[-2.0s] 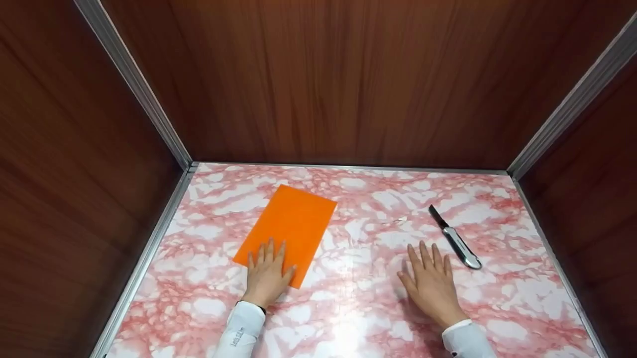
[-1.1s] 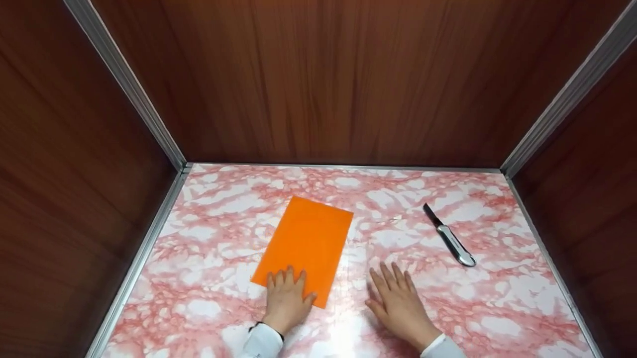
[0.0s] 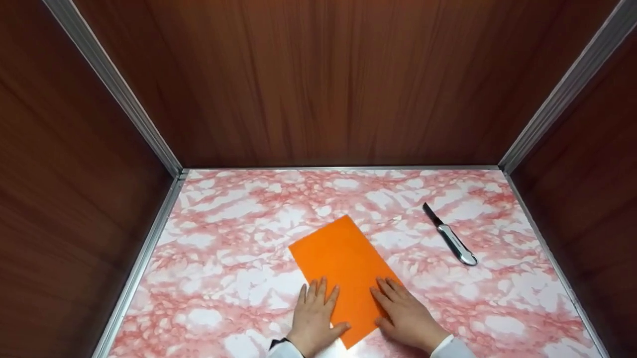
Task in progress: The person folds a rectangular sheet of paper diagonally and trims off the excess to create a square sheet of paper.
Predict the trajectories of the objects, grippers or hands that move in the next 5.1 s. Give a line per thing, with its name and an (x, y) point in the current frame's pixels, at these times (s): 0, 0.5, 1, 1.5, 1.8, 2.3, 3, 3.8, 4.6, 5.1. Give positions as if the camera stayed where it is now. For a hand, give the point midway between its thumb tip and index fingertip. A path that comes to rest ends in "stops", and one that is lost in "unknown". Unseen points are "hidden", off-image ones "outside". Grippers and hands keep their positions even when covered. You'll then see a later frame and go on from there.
orange sheet of paper: (348, 276) (345, 271) (345, 269) (342, 259) (342, 258) (343, 258) (343, 258) stops
left hand: (350, 301) (352, 298) (342, 288) (337, 283) (335, 278) (332, 272) (343, 265) (347, 265) stops
right hand: (377, 301) (374, 303) (380, 293) (403, 273) (405, 270) stops

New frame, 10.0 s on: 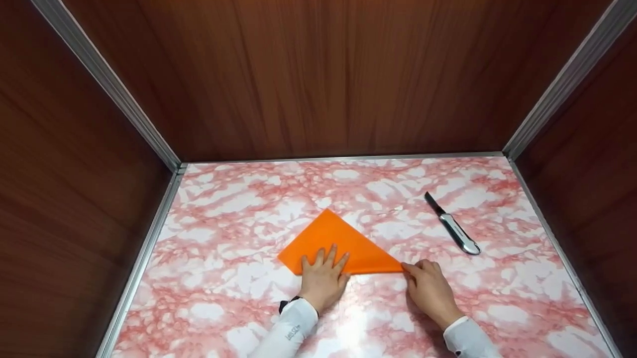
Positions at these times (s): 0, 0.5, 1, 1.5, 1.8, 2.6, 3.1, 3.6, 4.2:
left hand: (355, 261) (357, 263) (355, 263) (356, 263) (355, 264) (358, 280) (356, 282) stops
right hand: (408, 265) (407, 263) (357, 274) (354, 279) stops

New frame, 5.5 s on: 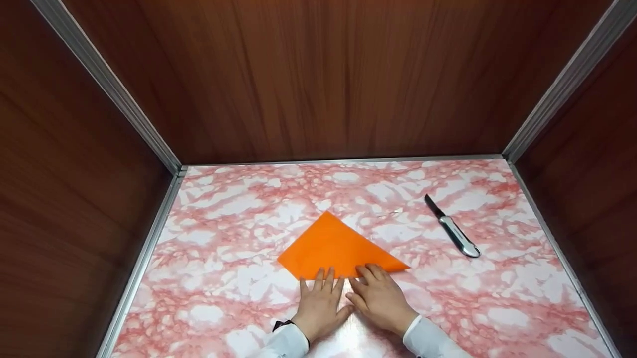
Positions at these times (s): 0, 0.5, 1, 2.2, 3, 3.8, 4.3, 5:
right hand: (353, 283) (364, 282) (378, 281) (418, 275) (378, 281) (385, 281) (386, 281) (378, 281)

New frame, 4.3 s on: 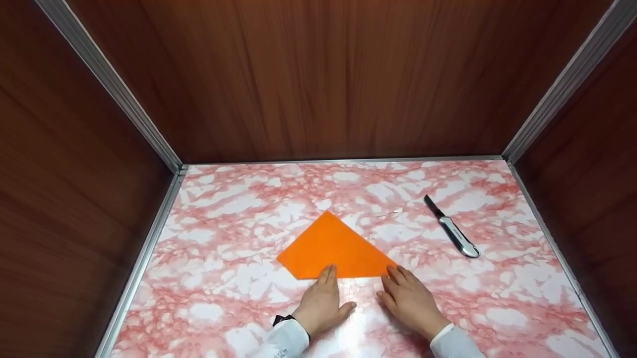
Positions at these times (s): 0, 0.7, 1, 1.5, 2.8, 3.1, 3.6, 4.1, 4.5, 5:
orange sheet of paper: (336, 251) (337, 250) (337, 250) (336, 250) (348, 250) (360, 255) stops
left hand: (349, 285) (347, 287) (347, 286) (347, 287) (350, 280) (351, 271) (350, 269) stops
right hand: (386, 281) (377, 280) (348, 282) (363, 280) (401, 257) (394, 240) (387, 238) stops

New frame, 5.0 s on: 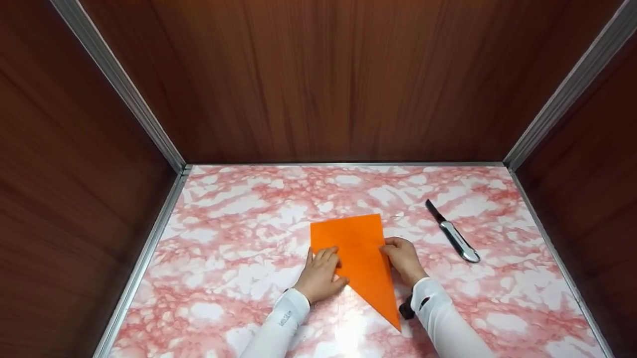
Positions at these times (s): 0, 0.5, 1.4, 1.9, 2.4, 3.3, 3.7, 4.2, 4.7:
orange sheet of paper: (360, 258) (369, 243) (371, 243) (376, 248) (374, 250) (372, 241) (372, 244) (377, 258) (383, 268)
left hand: (349, 269) (324, 236) (335, 239) (335, 243) (332, 244) (330, 232) (331, 231) (328, 229) (322, 236)
right hand: (385, 241) (392, 233) (404, 230) (410, 234) (407, 238) (408, 230) stops

